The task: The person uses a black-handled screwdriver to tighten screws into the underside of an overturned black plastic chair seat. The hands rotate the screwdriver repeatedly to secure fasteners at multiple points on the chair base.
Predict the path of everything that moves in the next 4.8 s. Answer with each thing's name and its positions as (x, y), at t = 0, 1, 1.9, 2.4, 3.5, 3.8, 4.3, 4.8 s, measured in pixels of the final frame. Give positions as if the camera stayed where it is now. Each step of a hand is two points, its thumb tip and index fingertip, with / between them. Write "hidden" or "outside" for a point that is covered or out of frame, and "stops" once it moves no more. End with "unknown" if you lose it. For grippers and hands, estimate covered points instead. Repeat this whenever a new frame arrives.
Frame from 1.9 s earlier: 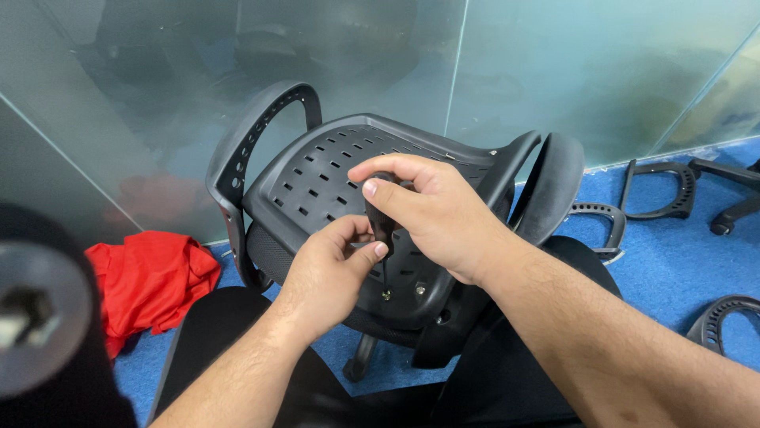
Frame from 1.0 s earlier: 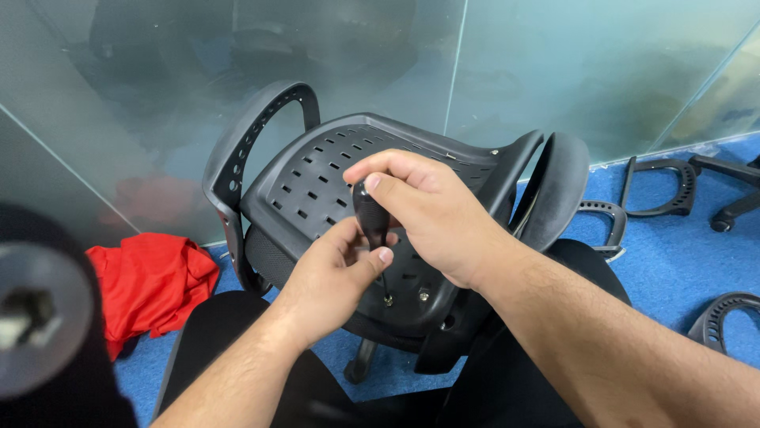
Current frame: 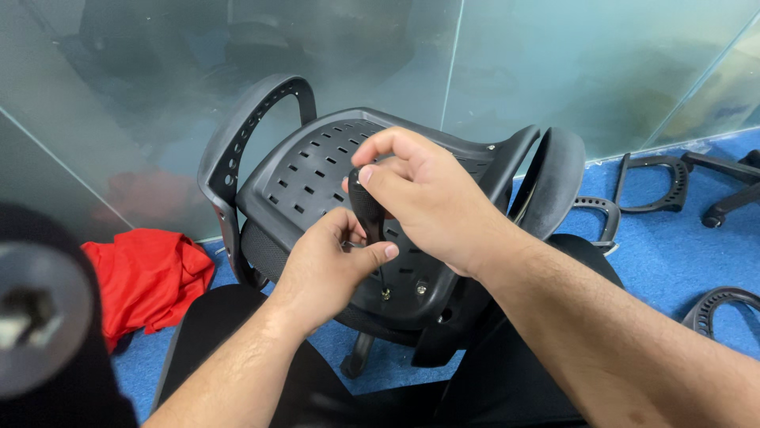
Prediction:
black-handled screwdriver: (373, 226) (372, 227) (378, 227) (378, 228) (387, 219) (386, 219) (380, 227) (391, 232)
left hand: (392, 251)/(366, 247) (391, 254)/(372, 250) (392, 243)/(395, 241) (395, 246)/(392, 245) (398, 243)/(402, 234) (402, 246)/(388, 240) (401, 259)/(392, 239) (414, 253)/(413, 253)
right hand: (367, 169)/(353, 167) (350, 185)/(349, 163) (367, 188)/(351, 174) (354, 191)/(345, 169) (381, 172)/(361, 161) (374, 171)/(375, 149) (361, 180)/(356, 152) (374, 188)/(362, 162)

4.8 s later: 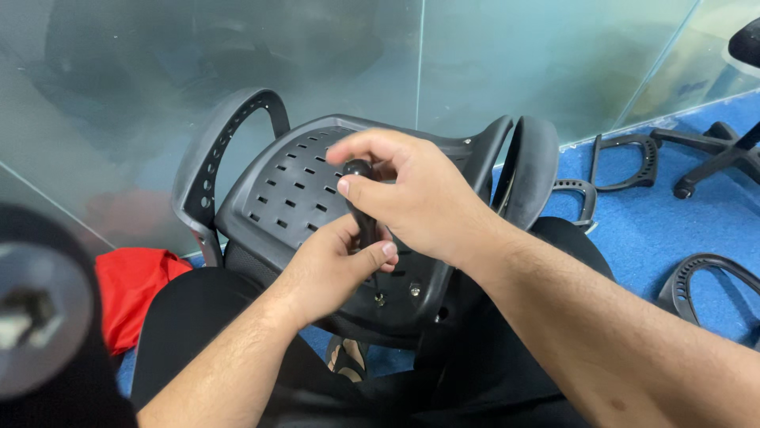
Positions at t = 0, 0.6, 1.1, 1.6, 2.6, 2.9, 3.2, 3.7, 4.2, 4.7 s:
black-handled screwdriver: (367, 226) (360, 220) (358, 229) (362, 227) (356, 230) (366, 216) (385, 198) (393, 201) (403, 202) (398, 209)
left hand: (392, 245)/(392, 246) (377, 243)/(386, 227) (378, 243)/(388, 241) (386, 251)/(384, 255) (384, 253)/(368, 230) (383, 242)/(379, 248) (393, 231)/(403, 222) (403, 234)/(412, 225) (418, 225)/(424, 228) (404, 230)/(422, 224)
right hand: (344, 184)/(332, 160) (342, 177)/(329, 158) (335, 184)/(323, 168) (326, 183)/(320, 160) (332, 211)/(310, 167) (357, 190)/(343, 149) (377, 165)/(363, 113) (385, 162)/(369, 106) (383, 160)/(372, 129) (387, 164)/(362, 144)

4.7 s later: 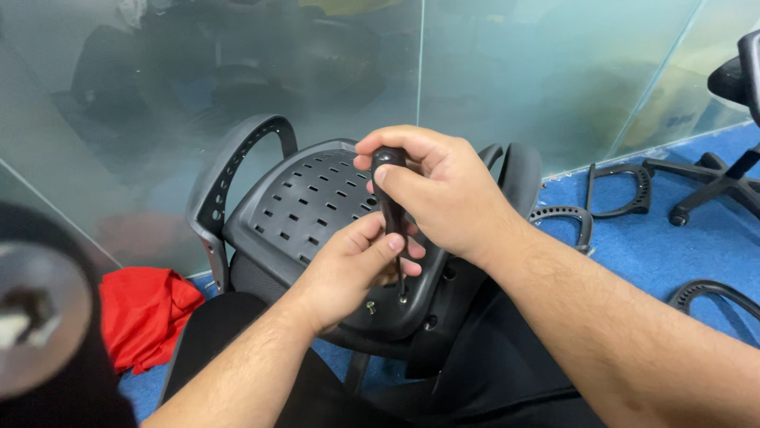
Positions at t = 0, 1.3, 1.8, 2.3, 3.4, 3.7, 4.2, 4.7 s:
left hand: (399, 238)/(416, 232) (410, 248)/(393, 241) (407, 239)/(396, 241) (404, 227)/(420, 222) (401, 233)/(407, 226) (408, 244)/(397, 243) (395, 229)/(414, 228) (402, 232)/(414, 221)
right hand: (384, 175)/(362, 157) (376, 168)/(358, 151) (375, 169)/(364, 140) (365, 172)/(349, 140) (369, 163)/(362, 143) (382, 161)/(367, 156) (395, 163)/(363, 154) (382, 169)/(365, 147)

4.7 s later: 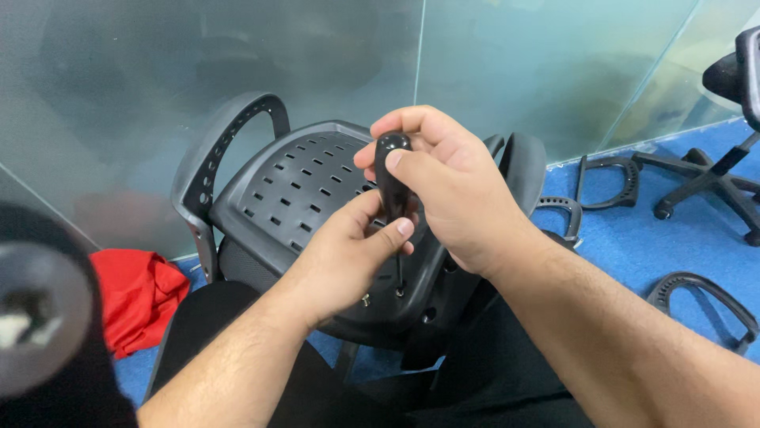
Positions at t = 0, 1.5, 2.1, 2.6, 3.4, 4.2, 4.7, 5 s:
left hand: (411, 222)/(422, 211) (409, 220)/(405, 216) (414, 222)/(420, 217) (415, 221)/(422, 213) (417, 226)/(424, 222) (421, 238)/(399, 227) (411, 222)/(421, 219) (416, 224)/(422, 222)
right hand: (395, 156)/(377, 131) (414, 125)/(395, 124) (410, 134)/(381, 135) (411, 143)/(384, 135) (415, 130)/(383, 134) (369, 149)/(379, 125) (383, 146)/(364, 126) (375, 140)/(360, 126)

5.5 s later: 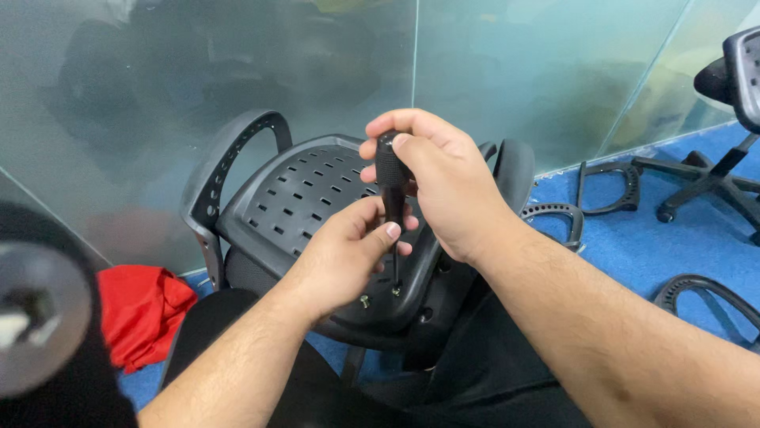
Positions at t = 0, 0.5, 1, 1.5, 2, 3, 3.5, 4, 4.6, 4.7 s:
left hand: (398, 226)/(414, 218) (413, 221)/(413, 219) (406, 231)/(417, 233) (414, 240)/(406, 244) (406, 227)/(412, 231) (399, 224)/(409, 222) (407, 222)/(411, 221) (406, 232)/(391, 228) (398, 225)/(408, 228) (399, 225)/(408, 231)
right hand: (397, 140)/(371, 132) (391, 142)/(360, 144) (368, 157)/(364, 139) (381, 145)/(368, 141) (386, 146)/(367, 148) (372, 166)/(362, 144) (375, 149)/(359, 131) (376, 147)/(368, 128) (371, 147)/(366, 139) (368, 146)/(361, 140)

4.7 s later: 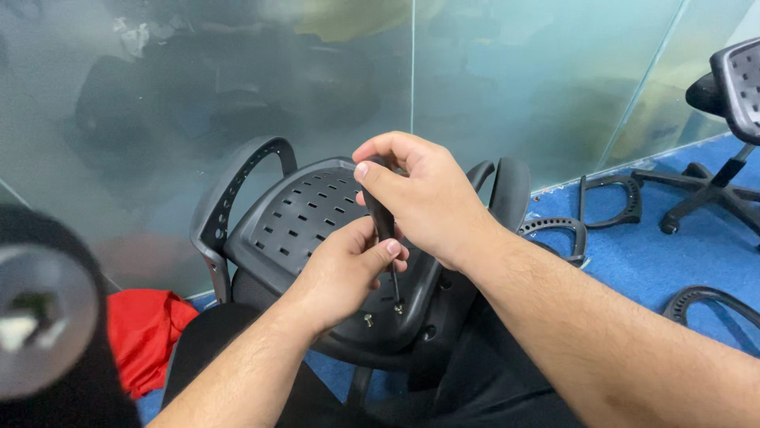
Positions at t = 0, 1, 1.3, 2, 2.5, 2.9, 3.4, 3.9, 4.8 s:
black-handled screwdriver: (385, 224) (384, 230) (384, 229) (386, 227) (400, 230) (388, 222) (390, 222) (389, 219) (384, 218)
left hand: (395, 243)/(403, 248) (397, 243)/(403, 258) (396, 243)/(403, 257) (400, 244)/(406, 259) (418, 245)/(421, 246) (404, 239)/(400, 243) (394, 233)/(406, 239) (394, 228)/(405, 229) (390, 226)/(404, 223)
right hand: (360, 168)/(354, 162) (351, 175)/(341, 171) (351, 176)/(341, 174) (363, 176)/(351, 173) (373, 175)/(387, 178) (368, 168)/(384, 159) (386, 167)/(366, 166) (392, 163)/(364, 155) (379, 161)/(357, 159)

